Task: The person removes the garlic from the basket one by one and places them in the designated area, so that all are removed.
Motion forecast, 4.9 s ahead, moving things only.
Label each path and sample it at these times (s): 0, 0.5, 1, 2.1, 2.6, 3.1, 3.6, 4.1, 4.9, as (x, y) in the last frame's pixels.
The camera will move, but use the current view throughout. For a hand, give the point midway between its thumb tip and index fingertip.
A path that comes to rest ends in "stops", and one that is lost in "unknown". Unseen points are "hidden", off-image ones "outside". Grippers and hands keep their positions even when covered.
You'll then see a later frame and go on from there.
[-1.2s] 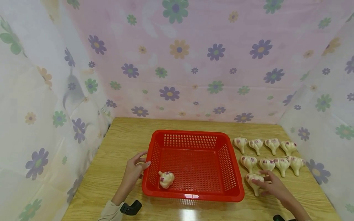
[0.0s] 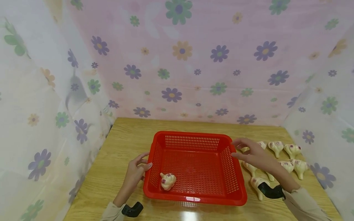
white garlic bulb with purple marks: (168, 181) (168, 181) (168, 181) (165, 184) (167, 186) (170, 186) (171, 183) (177, 175) (201, 160)
right hand: (235, 150) (209, 160) (190, 168) (165, 186) (170, 186) (174, 188) (173, 188) (179, 179) (204, 163)

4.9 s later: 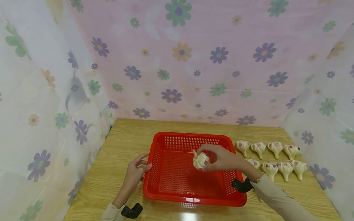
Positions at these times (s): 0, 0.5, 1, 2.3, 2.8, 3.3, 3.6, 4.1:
white garlic bulb with purple marks: (201, 161) (221, 154) (239, 155) (279, 176) (285, 190) (281, 190) (279, 190) (277, 190)
right hand: (203, 163) (224, 155) (242, 155) (282, 171) (289, 185) (285, 186) (284, 185) (281, 185)

